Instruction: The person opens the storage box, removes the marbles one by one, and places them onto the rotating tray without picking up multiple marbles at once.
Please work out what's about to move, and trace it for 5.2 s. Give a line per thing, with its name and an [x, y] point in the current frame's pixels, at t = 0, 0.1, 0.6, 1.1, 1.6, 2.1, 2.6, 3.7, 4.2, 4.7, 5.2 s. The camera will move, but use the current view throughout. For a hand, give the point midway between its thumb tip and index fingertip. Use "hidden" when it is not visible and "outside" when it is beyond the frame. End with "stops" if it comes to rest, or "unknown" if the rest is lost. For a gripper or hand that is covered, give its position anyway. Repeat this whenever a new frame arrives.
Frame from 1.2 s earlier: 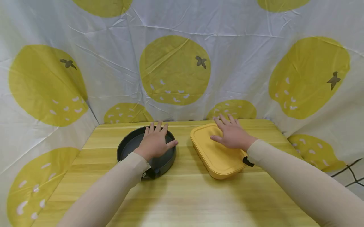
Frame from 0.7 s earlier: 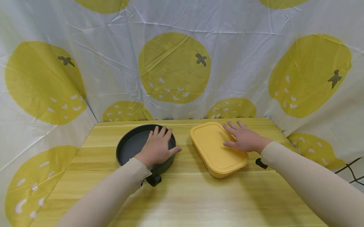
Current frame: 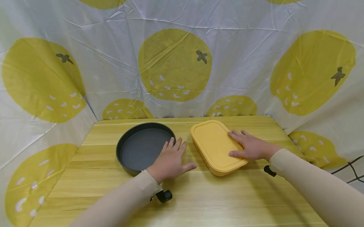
yellow storage box: [217, 153] [217, 153] [215, 153] [211, 154] [208, 153] [208, 152] [208, 152] [209, 151] [209, 151] [207, 150] [210, 148]
yellow box lid: [218, 146] [218, 146] [217, 146] [212, 145] [209, 145] [209, 145] [209, 145] [209, 144] [211, 142] [212, 136] [221, 128]
left hand: [195, 154] [196, 155] [199, 159] [199, 164] [197, 161] [196, 159] [196, 159] [196, 159] [199, 158] stops
right hand: [233, 143] [232, 143] [230, 144] [225, 145] [221, 147] [198, 163] [198, 165] [199, 162] [200, 154] [207, 148] [227, 138]

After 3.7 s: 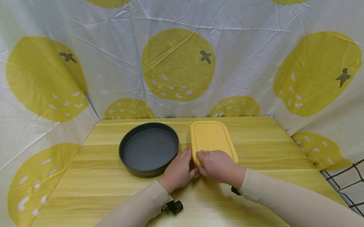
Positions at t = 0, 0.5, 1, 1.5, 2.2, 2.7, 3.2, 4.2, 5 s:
yellow box lid: [213, 144] [215, 143] [217, 136] [225, 128] [243, 138] [249, 139] [250, 143] [248, 147] [248, 147]
right hand: [203, 163] [204, 155] [211, 148] [231, 138] [259, 143] [271, 148] [275, 152] [264, 145] [215, 121]

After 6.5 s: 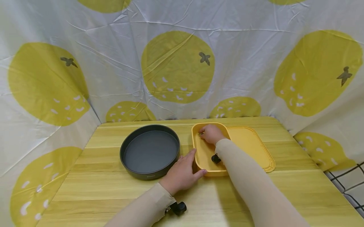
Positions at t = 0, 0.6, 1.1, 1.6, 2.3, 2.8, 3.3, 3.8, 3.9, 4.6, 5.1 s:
yellow-green marble: [200, 134] [200, 134] [200, 134] [198, 133] [194, 128] [182, 125] [172, 127] [159, 133] [156, 135] [154, 147] [154, 147]
right hand: [204, 135] [203, 136] [202, 135] [201, 135] [198, 128] [188, 125] [177, 126] [165, 131] [163, 133] [160, 136] [198, 124]

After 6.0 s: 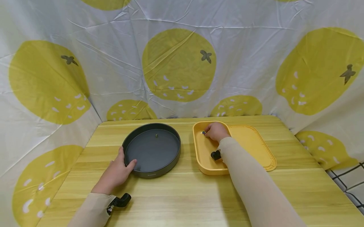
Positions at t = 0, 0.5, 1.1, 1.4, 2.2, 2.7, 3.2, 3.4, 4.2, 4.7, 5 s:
blue marble: [204, 132] [204, 133] [202, 133] [200, 129] [180, 122] [165, 126] [155, 132] [155, 132] [148, 138] stops
right hand: [209, 134] [208, 136] [206, 133] [204, 129] [184, 123] [170, 126] [160, 131] [159, 132] [182, 121] [204, 127] [207, 131]

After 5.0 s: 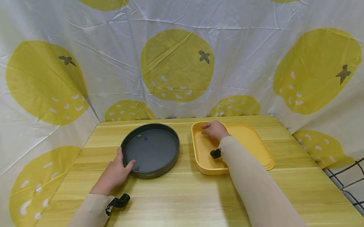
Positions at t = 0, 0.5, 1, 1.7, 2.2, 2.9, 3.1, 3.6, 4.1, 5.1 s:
dark blue marble: hidden [203, 133] [203, 133] [203, 133] [198, 124] [169, 125] [165, 127] [164, 128] [167, 135] [167, 135]
right hand: [205, 131] [206, 133] [206, 134] [205, 134] [201, 126] [174, 126] [170, 128] [167, 129] [189, 122] [208, 132]

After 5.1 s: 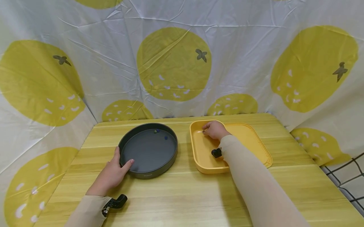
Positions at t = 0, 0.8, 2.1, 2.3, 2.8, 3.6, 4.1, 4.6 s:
blue and white marble: [204, 132] [203, 132] [201, 132] [200, 133] [200, 130] [174, 123] [155, 131] [151, 132]
right hand: [206, 131] [207, 133] [204, 134] [204, 134] [203, 132] [177, 124] [159, 132] [154, 134]

